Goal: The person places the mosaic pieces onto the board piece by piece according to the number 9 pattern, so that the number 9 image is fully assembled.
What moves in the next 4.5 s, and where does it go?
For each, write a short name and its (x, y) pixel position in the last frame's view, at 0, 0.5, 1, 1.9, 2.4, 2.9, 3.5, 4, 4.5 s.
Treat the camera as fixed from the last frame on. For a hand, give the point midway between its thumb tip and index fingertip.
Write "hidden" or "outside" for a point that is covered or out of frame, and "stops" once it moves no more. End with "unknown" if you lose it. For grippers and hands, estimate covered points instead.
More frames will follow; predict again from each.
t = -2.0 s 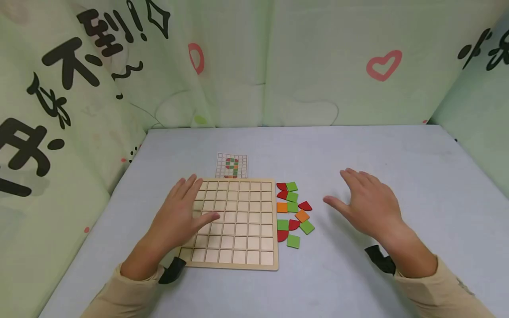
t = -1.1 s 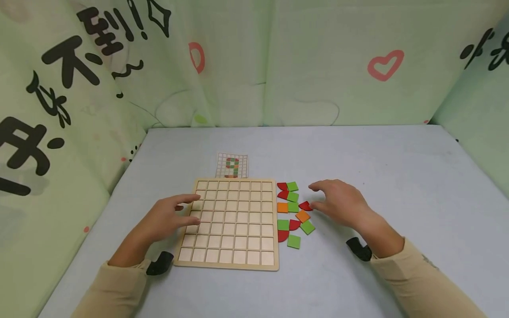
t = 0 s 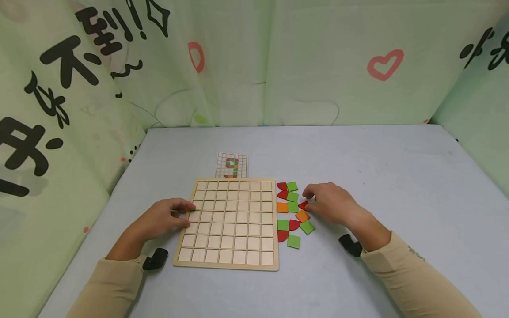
red quarter-circle tile: (303, 206) (304, 204) (305, 201) (306, 197) (307, 198) (308, 197) (309, 196) (302, 190) (283, 184)
right hand: (310, 202) (310, 199) (309, 198) (306, 197) (308, 196) (310, 196) (311, 194) (303, 188) (285, 183)

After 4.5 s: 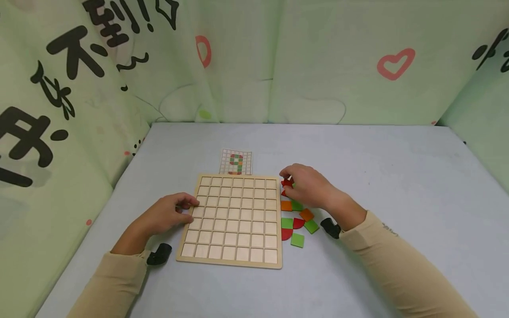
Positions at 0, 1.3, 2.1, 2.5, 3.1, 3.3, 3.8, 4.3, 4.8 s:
red quarter-circle tile: (288, 183) (251, 185) (248, 186) (246, 186) (246, 189) (246, 189) (245, 191) stops
right hand: (289, 182) (255, 183) (251, 184) (250, 185) (249, 188) (249, 189) (251, 188) (259, 188) (279, 186)

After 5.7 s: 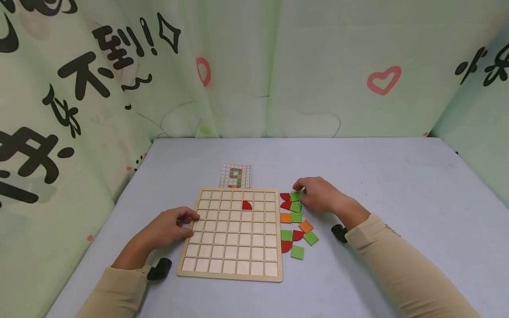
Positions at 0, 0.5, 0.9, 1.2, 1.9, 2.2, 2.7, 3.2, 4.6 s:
green square tile: (295, 196) (295, 196) (295, 196) (295, 197) (295, 196) (295, 195) (292, 192) (281, 192) (250, 196)
right hand: (304, 192) (303, 193) (303, 192) (304, 193) (303, 194) (304, 194) (301, 191) (289, 191) (259, 194)

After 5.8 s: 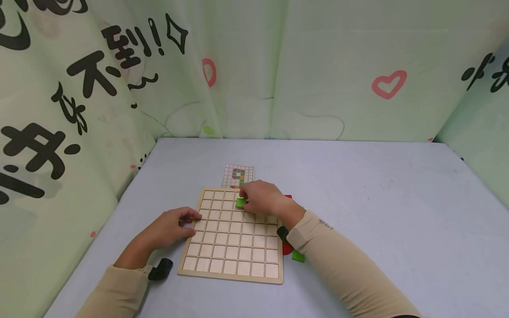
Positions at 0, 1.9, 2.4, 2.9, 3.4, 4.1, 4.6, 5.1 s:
right hand: (249, 201) (248, 205) (256, 195) (277, 191) (290, 189) (293, 195) stops

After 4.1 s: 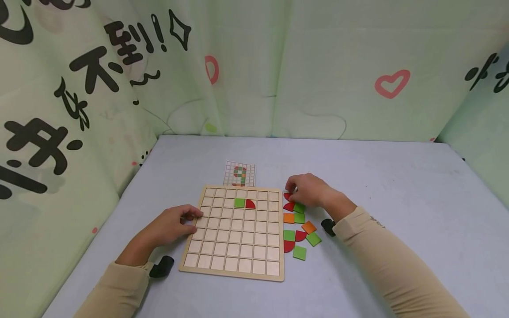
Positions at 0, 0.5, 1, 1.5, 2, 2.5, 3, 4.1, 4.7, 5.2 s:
red quarter-circle tile: (288, 196) (288, 195) (289, 195) (288, 194) (285, 191) (277, 191) (267, 192) (249, 194) (243, 195) (236, 197)
right hand: (295, 193) (296, 193) (296, 194) (296, 194) (292, 191) (283, 191) (273, 193) (255, 195) (249, 197) (244, 197)

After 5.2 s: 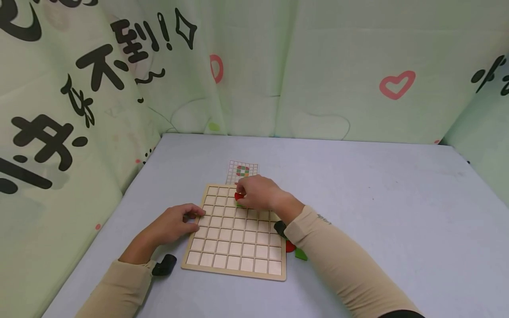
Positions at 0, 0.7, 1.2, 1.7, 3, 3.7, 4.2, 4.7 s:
red quarter-circle tile: (239, 196) (234, 197) (231, 200) stops
right hand: (246, 197) (241, 198) (240, 200) (236, 200) (240, 198) (240, 199) (251, 190) (268, 187)

